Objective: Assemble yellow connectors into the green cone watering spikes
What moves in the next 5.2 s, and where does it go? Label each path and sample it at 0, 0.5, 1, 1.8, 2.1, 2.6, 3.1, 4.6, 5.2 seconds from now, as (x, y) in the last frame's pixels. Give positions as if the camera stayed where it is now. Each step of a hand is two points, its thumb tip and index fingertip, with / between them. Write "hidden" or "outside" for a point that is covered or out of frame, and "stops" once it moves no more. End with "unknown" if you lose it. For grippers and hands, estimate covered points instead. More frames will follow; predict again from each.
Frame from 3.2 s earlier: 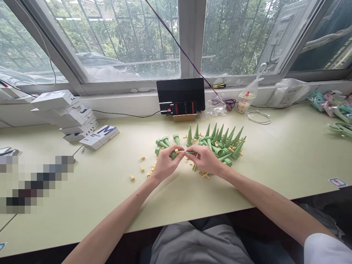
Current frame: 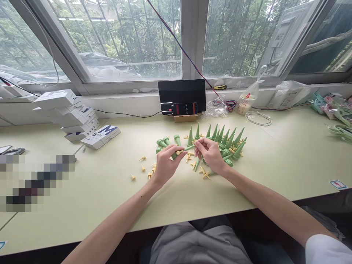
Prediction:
green cone watering spike: (187, 149) (187, 150) (154, 140) (152, 148) (152, 140) (185, 150) (191, 145) (192, 146) hidden
left hand: (186, 152)/(185, 151) (187, 154)/(187, 153) (157, 141)/(156, 134) (154, 150)/(154, 145) (155, 143)/(154, 135) (184, 155)/(183, 147) (181, 148)/(178, 142) (180, 150)/(181, 150) (182, 157)/(176, 168)
right hand: (195, 142)/(195, 147) (196, 141)/(196, 146) (198, 141)/(196, 147) (196, 143)/(195, 148) (195, 144)/(195, 149) (190, 151)/(189, 151) (199, 142)/(198, 145) (197, 141)/(196, 140) (178, 137)/(176, 137)

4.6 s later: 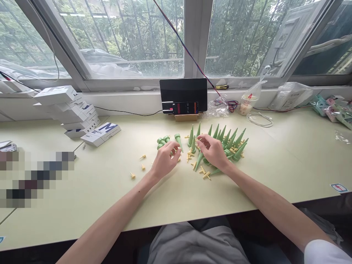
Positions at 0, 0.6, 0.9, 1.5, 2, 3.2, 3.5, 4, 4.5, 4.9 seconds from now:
green cone watering spike: (167, 139) (167, 139) (167, 139) (167, 141) (167, 140) (183, 160) (178, 153) (155, 137) (160, 138) (166, 138)
left hand: (181, 149)/(181, 150) (182, 157)/(176, 168) (185, 168)/(181, 173) (187, 169)/(183, 174) (187, 166)/(181, 173) (185, 159)/(188, 153) (183, 155)/(185, 150) (164, 136)/(164, 139) (169, 137)/(168, 141) (173, 140)/(173, 141)
right hand: (198, 141)/(197, 140) (179, 136)/(176, 136) (166, 137)/(165, 134) (167, 141)/(167, 141) (168, 139)/(168, 141) (187, 146)/(185, 152) (186, 146)/(183, 154) (190, 146)/(186, 140) (181, 162)/(179, 165) (185, 162)/(178, 163)

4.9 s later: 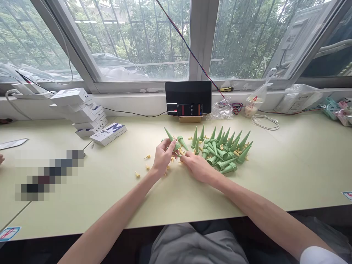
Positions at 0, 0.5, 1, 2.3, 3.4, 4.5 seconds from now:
green cone watering spike: (172, 139) (174, 141) (181, 146) stops
left hand: (177, 141)/(178, 142) (177, 141)/(179, 137) (181, 143)/(184, 146) (182, 144)/(183, 151) (186, 148)/(184, 153) (185, 150)/(185, 153)
right hand: (189, 162)/(182, 163) (190, 149)/(185, 151) (189, 148)/(187, 155) (188, 148)/(184, 150) (187, 151)/(184, 152) (186, 154)/(184, 152)

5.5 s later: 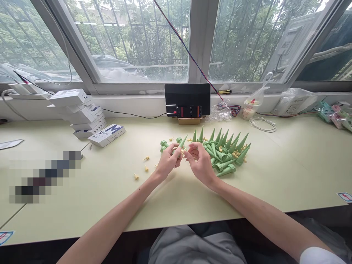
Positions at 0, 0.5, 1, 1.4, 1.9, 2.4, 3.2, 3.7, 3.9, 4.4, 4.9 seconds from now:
left hand: (184, 147)/(183, 150) (186, 147)/(184, 152) (191, 154)/(189, 152) (193, 159)/(190, 152) (190, 161)/(188, 155) (187, 162)/(186, 158) (188, 159)/(186, 154) (187, 160)/(187, 155) (186, 160)/(186, 155) (186, 161)/(186, 156) (187, 160)/(185, 158)
right hand: (186, 152)/(188, 148) (186, 152)/(184, 150) (190, 149)/(185, 151) (188, 150)/(185, 151) (187, 154)/(185, 156) (186, 156)/(185, 158) (185, 152)/(184, 159) (185, 152)/(184, 161) (184, 152)/(184, 161) (184, 152)/(185, 162) (184, 153)/(188, 163)

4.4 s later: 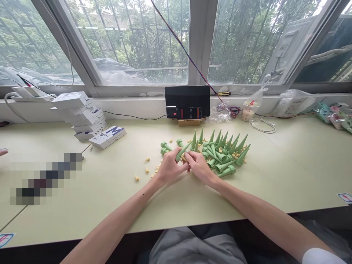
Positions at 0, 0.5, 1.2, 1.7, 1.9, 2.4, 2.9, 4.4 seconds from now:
left hand: (186, 162)/(186, 157) (188, 161)/(185, 159) (188, 161)/(184, 160) (186, 163)/(186, 160) (186, 164)/(186, 160) (186, 163)/(184, 161) (187, 165)/(184, 162) (187, 157)/(189, 150)

